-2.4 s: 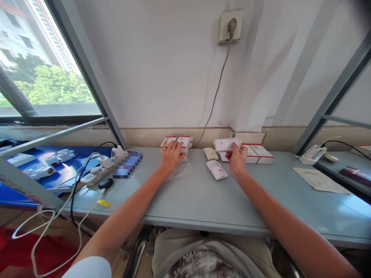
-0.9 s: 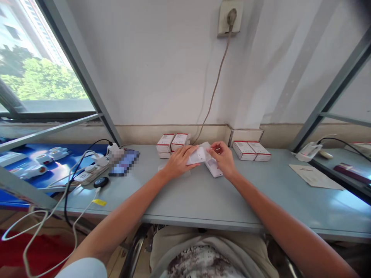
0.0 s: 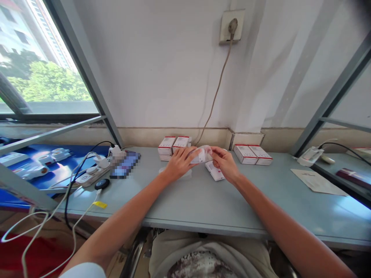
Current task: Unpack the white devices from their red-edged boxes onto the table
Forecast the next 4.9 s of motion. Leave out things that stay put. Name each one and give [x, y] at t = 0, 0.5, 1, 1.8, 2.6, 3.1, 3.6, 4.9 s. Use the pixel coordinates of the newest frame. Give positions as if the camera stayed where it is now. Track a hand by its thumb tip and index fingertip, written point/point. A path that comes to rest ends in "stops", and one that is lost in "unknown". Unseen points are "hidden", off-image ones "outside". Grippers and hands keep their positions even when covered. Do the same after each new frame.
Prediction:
white device with red logo: [200, 156] [197, 157] [217, 142] [224, 141] [229, 149] [236, 171] [235, 174] [236, 169]
translucent plastic sleeve: [202, 154] [198, 156] [187, 159] [181, 166] [178, 168] [164, 172] stops
left hand: [198, 163]/[201, 151] [198, 164]/[199, 149] [181, 166]/[183, 154] [176, 169]/[177, 158] [187, 187]/[190, 171] [202, 171]/[204, 163] [218, 162]/[215, 154] [207, 156]/[207, 157]
right hand: [209, 152]/[206, 150] [204, 155]/[207, 163] [229, 139]/[230, 149] [238, 138]/[237, 147] [236, 145]/[236, 144] [231, 153]/[230, 161] [224, 155]/[223, 151] [240, 149]/[241, 148]

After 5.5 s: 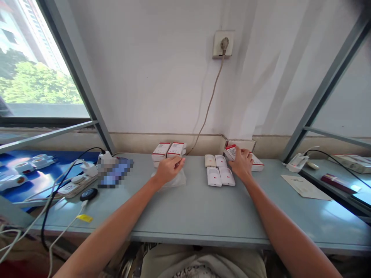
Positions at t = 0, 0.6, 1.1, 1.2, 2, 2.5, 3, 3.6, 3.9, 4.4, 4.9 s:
red-edged white box: [233, 153] [195, 160] [194, 159] [193, 160] [188, 161] [183, 156] [186, 158] [191, 160] [191, 159] [192, 158] [190, 157]
left hand: [183, 160]/[180, 167] [197, 171]/[192, 158] [188, 154]/[190, 154] [186, 153]/[189, 154] [177, 147]/[183, 152] [169, 144]/[174, 148] [173, 146]/[177, 150] [182, 151]/[184, 151] [192, 173]/[186, 148] [189, 166]/[184, 147] [186, 163]/[182, 146]
right hand: [232, 160]/[236, 147] [196, 164]/[210, 150] [212, 150]/[211, 154] [216, 150]/[213, 153] [202, 161]/[200, 151] [201, 164]/[202, 157] [200, 166]/[199, 148] [194, 172]/[200, 151] [196, 169]/[202, 149] [209, 158]/[205, 157] [212, 155]/[211, 158]

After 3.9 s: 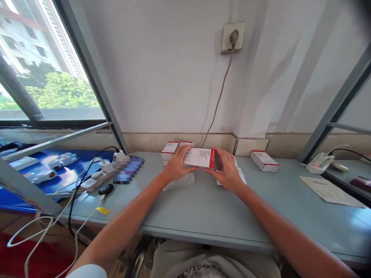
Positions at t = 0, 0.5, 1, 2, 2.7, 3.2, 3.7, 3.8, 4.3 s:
red-edged white box: [199, 158] [201, 157] [198, 155] [168, 139] [171, 142] stops
white device with red logo: hidden hidden [217, 155] [224, 150] [222, 152] [206, 162] [204, 164] [203, 164] [200, 162]
translucent plastic sleeve: hidden hidden [218, 153] [227, 150] [224, 152] [208, 160] [206, 162] stops
left hand: [200, 172]/[194, 147] [197, 165]/[192, 146] [194, 162]/[190, 145] [170, 142]/[158, 139] [174, 147]/[164, 141] [209, 175]/[206, 155] [208, 175]/[205, 154] [207, 175]/[204, 154] [203, 172]/[201, 153]
right hand: [204, 168]/[210, 147] [218, 157]/[213, 156] [221, 154]/[219, 158] [235, 145]/[237, 150] [232, 146]/[234, 150] [209, 159]/[215, 155] [213, 157]/[214, 162] [214, 157]/[214, 162] [215, 158]/[208, 157]

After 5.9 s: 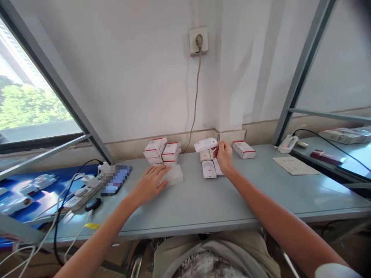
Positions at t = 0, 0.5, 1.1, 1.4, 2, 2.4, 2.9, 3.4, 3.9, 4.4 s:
white device with red logo: [206, 144] [208, 144] [212, 141] [197, 150] [202, 148] [224, 146] [220, 151] stops
translucent plastic sleeve: [173, 175] [173, 175] [174, 176] [154, 180] stops
red-edged white box: [244, 149] [244, 149] [244, 149] [244, 149] [244, 149] [244, 149] [244, 149] [240, 147] [232, 134] [188, 151]
left hand: [167, 178]/[170, 168] [177, 191]/[179, 177] [173, 183]/[175, 168] [190, 165]/[187, 149] [190, 164]/[188, 158] [186, 164]/[185, 164] [186, 166]/[185, 166] [186, 165]/[185, 164] [186, 163]/[186, 159] [189, 160]/[183, 154]
right hand: [218, 139]/[218, 148] [218, 138]/[219, 147] [222, 136]/[223, 145] [207, 141]/[211, 149] [209, 142]/[211, 139] [233, 138]/[231, 139] [226, 146]/[226, 150] [238, 148]/[247, 141] [230, 140]/[242, 133] [191, 158]/[200, 140]

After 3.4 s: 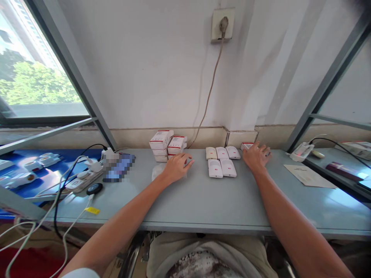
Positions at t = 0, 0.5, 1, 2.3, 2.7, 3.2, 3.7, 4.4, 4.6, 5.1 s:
red-edged white box: [250, 149] [245, 135] [198, 146] [191, 152] [191, 151] [198, 154] [196, 152] [197, 142] [179, 132] [177, 132]
white device in plastic sleeve: hidden hidden hidden hidden hidden hidden [217, 145] [225, 141] [223, 143] [221, 143]
left hand: [192, 161]/[191, 160] [192, 159]/[192, 155] [197, 156]/[191, 149] [179, 143]/[181, 145] [177, 142]/[179, 144] [199, 164]/[189, 145] [199, 163]/[186, 143] [191, 157]/[189, 141] [183, 147]/[173, 133] [182, 146]/[171, 134]
right hand: [247, 150]/[258, 144] [241, 141]/[254, 134] [200, 154]/[210, 137] [208, 146]/[206, 154] [204, 153]/[200, 147] [209, 150]/[211, 153] [222, 139]/[220, 143] [232, 137]/[235, 142] [232, 138]/[236, 143] [228, 139]/[232, 143]

